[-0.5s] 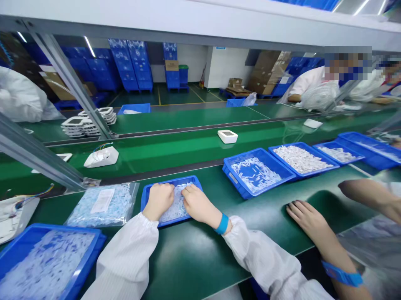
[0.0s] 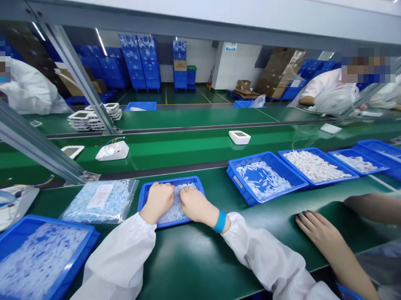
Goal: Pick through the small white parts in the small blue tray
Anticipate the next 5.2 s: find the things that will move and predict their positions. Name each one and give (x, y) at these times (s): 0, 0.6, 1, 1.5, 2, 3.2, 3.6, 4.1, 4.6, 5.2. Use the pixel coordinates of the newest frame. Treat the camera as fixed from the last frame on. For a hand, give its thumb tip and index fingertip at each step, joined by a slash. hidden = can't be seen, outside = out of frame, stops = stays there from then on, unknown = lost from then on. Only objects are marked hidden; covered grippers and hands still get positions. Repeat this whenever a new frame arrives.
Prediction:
right hand: (184, 200)/(181, 197) (175, 186)/(172, 189) (175, 184)/(171, 184) (174, 182)/(172, 186) (173, 183)/(172, 190) (172, 190)/(173, 194) (172, 190)/(172, 190) (173, 187)/(176, 191) (174, 186)/(177, 191) (178, 192)/(176, 197)

